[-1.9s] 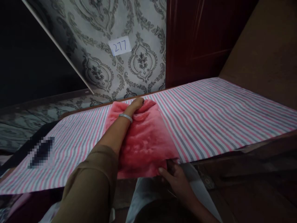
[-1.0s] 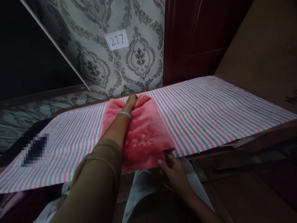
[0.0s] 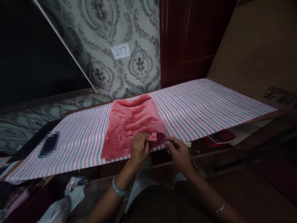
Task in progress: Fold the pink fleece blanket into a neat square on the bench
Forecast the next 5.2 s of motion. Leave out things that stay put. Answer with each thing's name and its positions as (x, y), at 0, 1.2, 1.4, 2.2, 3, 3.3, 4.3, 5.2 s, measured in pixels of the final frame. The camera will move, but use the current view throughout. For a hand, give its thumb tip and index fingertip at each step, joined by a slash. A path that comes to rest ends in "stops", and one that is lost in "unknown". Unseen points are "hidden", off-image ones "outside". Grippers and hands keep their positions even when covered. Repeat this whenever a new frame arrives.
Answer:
left hand: (146, 139)/(152, 136) (153, 145)/(158, 142) (152, 147)/(157, 143) (151, 144)/(155, 141) (153, 142)/(154, 140) (154, 147)/(156, 142) (154, 147)/(158, 140) (155, 151)/(158, 142)
right hand: (166, 141)/(162, 140) (160, 145)/(158, 146) (160, 145)/(157, 144) (160, 148)/(156, 146) (160, 148)/(156, 146) (160, 146)/(158, 148) (166, 137)/(165, 124) (159, 135)/(147, 125)

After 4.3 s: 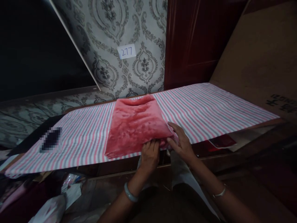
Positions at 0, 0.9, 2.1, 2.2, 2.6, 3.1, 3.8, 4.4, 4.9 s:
left hand: (156, 147)/(160, 141) (157, 152)/(160, 142) (152, 159)/(156, 149) (149, 157)/(153, 147) (144, 145)/(146, 137) (143, 145)/(147, 139) (146, 141)/(149, 139) (152, 143)/(157, 137) (162, 150)/(164, 147)
right hand: (169, 137)/(169, 124) (161, 135)/(150, 125) (162, 143)/(151, 135) (160, 142)/(149, 135) (156, 132)/(155, 135) (159, 134)/(152, 130) (161, 134)/(152, 127) (162, 136)/(151, 128) (158, 138)/(151, 134)

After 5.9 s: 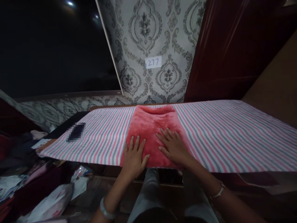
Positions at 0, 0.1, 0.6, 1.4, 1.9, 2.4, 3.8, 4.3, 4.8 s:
pink fleece blanket: (155, 132) (154, 131) (158, 136) (153, 138) (155, 139) (155, 139) (157, 137) (155, 143) (152, 145)
left hand: (147, 153)/(145, 139) (145, 155)/(144, 142) (157, 125)/(152, 115) (150, 114)/(147, 110) (150, 115)/(147, 111) (151, 115)/(147, 111) (135, 142)/(135, 139) (130, 150)/(130, 145) (133, 161)/(128, 148)
right hand: (159, 146)/(156, 134) (159, 147)/(156, 135) (159, 119)/(157, 112) (154, 114)/(154, 110) (154, 114)/(155, 110) (154, 114)/(155, 110) (184, 133)/(180, 128) (154, 121)/(145, 114) unknown

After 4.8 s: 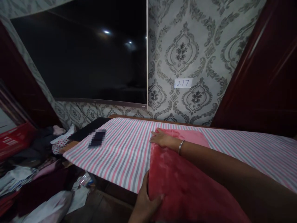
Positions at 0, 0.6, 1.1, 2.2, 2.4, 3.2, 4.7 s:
pink fleece blanket: (185, 175) (197, 175) (252, 163) (216, 161) (216, 161) (208, 159) (211, 162)
left hand: (163, 192)/(151, 169) (166, 184)/(161, 170) (181, 114)/(179, 106) (180, 173)/(186, 162) (187, 166)/(188, 153) (194, 150)/(190, 136) (187, 144)/(183, 136)

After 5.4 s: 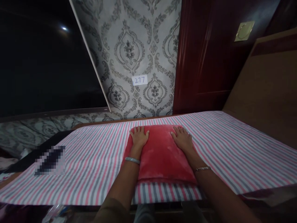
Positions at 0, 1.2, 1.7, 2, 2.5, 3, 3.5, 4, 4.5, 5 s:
left hand: (148, 131)/(143, 127) (153, 143)/(149, 135) (153, 143)/(149, 135) (152, 142)/(149, 133) (153, 163)/(151, 149) (153, 161)/(151, 148) (160, 165)/(158, 150) (166, 174)/(165, 157) (166, 172)/(165, 157) (137, 160)/(135, 149)
right hand: (172, 133)/(174, 128) (157, 138)/(159, 130) (163, 148)/(163, 136) (165, 154)/(165, 143) (166, 155)/(166, 143) (166, 155)/(166, 143) (177, 162)/(175, 150) (177, 165)/(175, 153) (177, 163)/(175, 152) (195, 164)/(192, 153)

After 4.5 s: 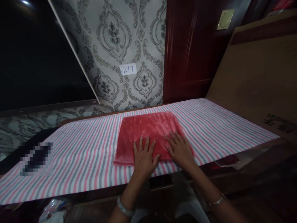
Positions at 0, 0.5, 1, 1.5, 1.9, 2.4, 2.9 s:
left hand: (157, 154)/(155, 141) (130, 147)/(127, 138) (129, 150)/(127, 141) (129, 150)/(127, 141) (129, 151)/(127, 141) (129, 151)/(127, 141) (126, 149)/(125, 140)
right hand: (167, 145)/(165, 136) (181, 143)/(179, 135) (179, 146)/(177, 138) (153, 150)/(149, 140) (154, 152)/(150, 140) (154, 151)/(150, 141) (161, 147)/(157, 138)

